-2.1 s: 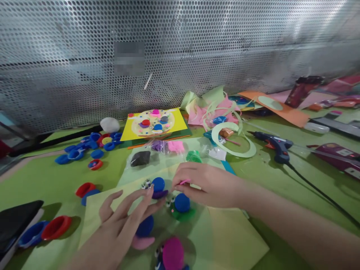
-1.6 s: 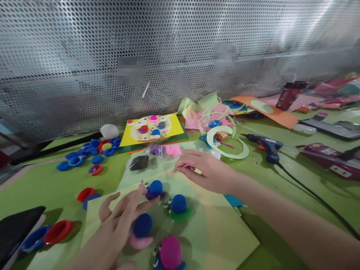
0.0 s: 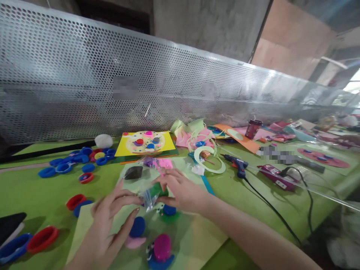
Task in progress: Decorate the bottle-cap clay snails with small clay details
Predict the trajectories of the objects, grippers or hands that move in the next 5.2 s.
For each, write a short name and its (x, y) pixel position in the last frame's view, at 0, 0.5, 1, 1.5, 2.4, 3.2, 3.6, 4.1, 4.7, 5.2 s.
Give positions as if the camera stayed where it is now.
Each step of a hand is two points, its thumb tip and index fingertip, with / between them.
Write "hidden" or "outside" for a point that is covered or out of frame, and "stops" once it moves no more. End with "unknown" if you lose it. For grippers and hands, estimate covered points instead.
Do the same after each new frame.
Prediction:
pink plastic sculpting tool: hidden (151, 185) (154, 207) (153, 209) hidden (180, 167) (178, 169) stops
small bag of green clay: (154, 192) (146, 206) (141, 217) (140, 219) (171, 179) stops
left hand: (133, 209)/(137, 202) (130, 211)/(122, 187) unknown
right hand: (156, 201)/(160, 192) (147, 218)/(152, 209) (138, 233)/(150, 221) (138, 241)/(148, 226) (172, 183)/(173, 181) (175, 179)/(172, 174) (173, 181)/(171, 174) stops

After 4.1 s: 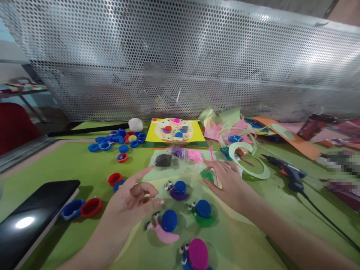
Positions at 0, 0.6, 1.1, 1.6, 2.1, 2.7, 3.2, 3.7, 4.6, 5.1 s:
pink plastic sculpting tool: (214, 166) (214, 166) (214, 166) (213, 166) (213, 166) (213, 166) (208, 177) (199, 196) (204, 183) (204, 191)
left hand: (163, 193)/(150, 168) (163, 195)/(147, 169) (162, 194)/(150, 171) (166, 198)/(152, 172) (167, 200)/(154, 173) (167, 202)/(154, 172) (168, 201)/(158, 173) (183, 229)/(188, 188) (201, 248)/(219, 217) (198, 257)/(217, 207)
right hand: (207, 177)/(205, 171) (206, 178)/(205, 170) (206, 178)/(204, 168) (206, 179)/(203, 168) (206, 179)/(202, 170) (206, 180)/(201, 170) (199, 190)/(196, 183) (184, 238)/(186, 207) (201, 235)/(184, 191) (201, 238)/(187, 191)

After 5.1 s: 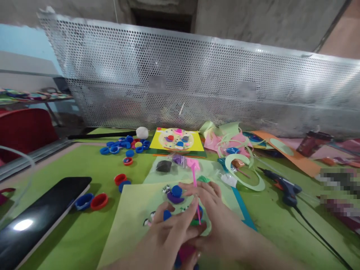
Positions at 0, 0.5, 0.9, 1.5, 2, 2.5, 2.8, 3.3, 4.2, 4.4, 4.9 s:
pink plastic sculpting tool: (196, 194) (202, 188) (203, 186) (203, 184) (223, 193) (219, 201) (216, 206) (217, 207) (216, 209) stops
tiny piece of green clay: hidden hidden hidden (191, 226) (184, 217) (183, 210) (184, 206) hidden hidden hidden hidden
left hand: (187, 251)/(201, 200) (186, 234)/(190, 185) (188, 233)/(182, 181) (191, 221)/(176, 189) (187, 216)/(176, 188) (181, 200)/(175, 187) (178, 197)/(173, 186) (181, 199)/(172, 184) (184, 213)/(162, 174) (184, 208)/(169, 176) (182, 202)/(172, 186)
right hand: (191, 236)/(181, 192) (192, 229)/(185, 187) (193, 227)/(188, 187) (191, 225)/(190, 186) (225, 194)/(210, 189) (225, 202)/(211, 202) (219, 212)/(203, 211) (217, 212)/(205, 210) (215, 213)/(202, 215) (215, 219)/(201, 217) (216, 215)/(201, 213)

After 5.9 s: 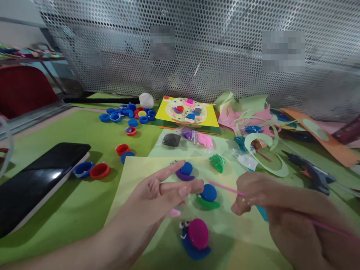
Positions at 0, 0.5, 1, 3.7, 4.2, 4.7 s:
pink plastic sculpting tool: (273, 208) (267, 205) (263, 202) hidden hidden (238, 203)

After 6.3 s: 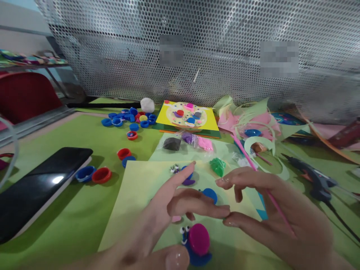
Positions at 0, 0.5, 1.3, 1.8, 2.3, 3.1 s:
pink plastic sculpting tool: (263, 184) (263, 186) (261, 188) (259, 188) (257, 186) (248, 187)
tiny piece of green clay: hidden (232, 218) (225, 211) hidden hidden hidden
left hand: (174, 222)/(187, 167) (184, 203)/(193, 168) (180, 211)/(190, 163) (202, 213)/(189, 166) (165, 152)/(163, 137) (181, 170)/(177, 154)
right hand: (225, 212)/(229, 187) (224, 219)/(227, 191) (225, 217)/(226, 194) (228, 200)/(224, 191) (228, 196)/(224, 188) (218, 199)/(214, 184)

